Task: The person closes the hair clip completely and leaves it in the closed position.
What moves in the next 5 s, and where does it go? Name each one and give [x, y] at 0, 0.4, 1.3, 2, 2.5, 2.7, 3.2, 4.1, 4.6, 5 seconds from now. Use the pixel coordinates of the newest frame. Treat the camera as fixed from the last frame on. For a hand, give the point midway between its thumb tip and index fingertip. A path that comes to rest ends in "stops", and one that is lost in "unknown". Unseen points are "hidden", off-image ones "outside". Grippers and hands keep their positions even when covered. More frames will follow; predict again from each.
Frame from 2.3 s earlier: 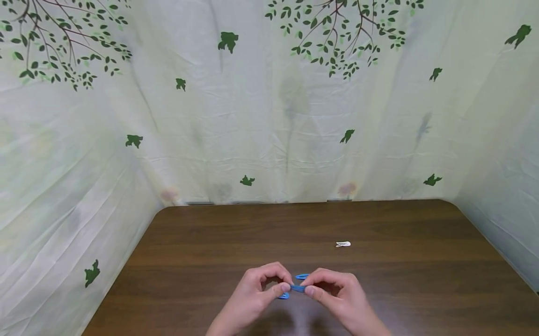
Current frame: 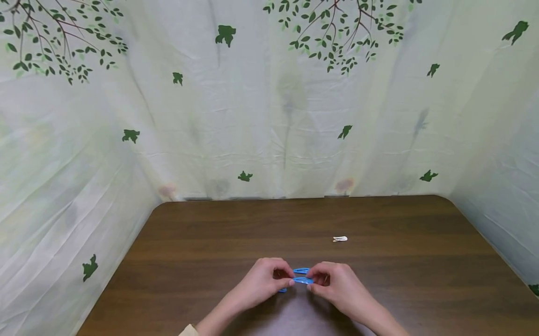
left hand: [287, 281] [288, 282] [289, 286] [290, 286] [296, 269] [299, 262] [304, 247] [315, 242] stops
right hand: [299, 284] [301, 284] [302, 288] [301, 288] [309, 274] [317, 265] [333, 252] [339, 236] [334, 236] [335, 238]

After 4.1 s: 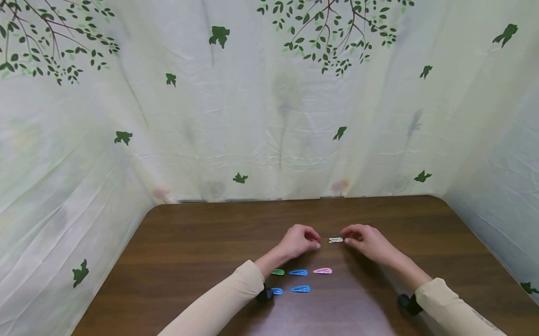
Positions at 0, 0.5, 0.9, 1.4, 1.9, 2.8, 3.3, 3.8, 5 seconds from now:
white snap hair clip: [336, 240] [336, 240] [336, 240] [337, 242] [335, 240] [323, 235] [313, 237] [310, 245] [301, 265]
left hand: [311, 243] [312, 243] [312, 243] [312, 245] [308, 243] [299, 237] [290, 238] [282, 248] [280, 266]
right hand: [335, 237] [330, 237] [331, 239] [332, 241] [330, 240] [320, 236] [312, 236] [308, 245] [300, 265]

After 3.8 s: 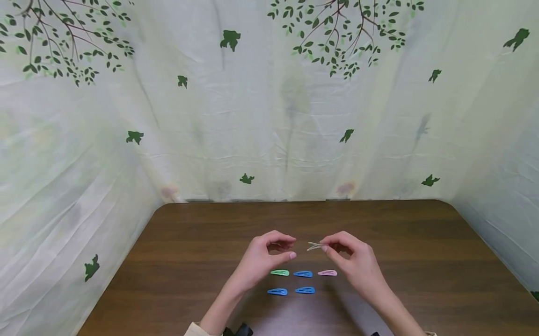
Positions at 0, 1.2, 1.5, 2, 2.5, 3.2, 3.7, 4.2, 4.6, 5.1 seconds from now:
white snap hair clip: [317, 245] [308, 264] [305, 267] [300, 268] [301, 273] [302, 270] [309, 271] [322, 270] [331, 276] [331, 279]
left hand: [289, 248] [286, 266] [291, 270] [287, 269] [287, 273] [291, 268] [295, 271] [307, 272] [316, 277] [315, 281]
right hand: [314, 246] [307, 265] [303, 269] [300, 272] [300, 273] [299, 273] [305, 274] [318, 272] [327, 278] [326, 282]

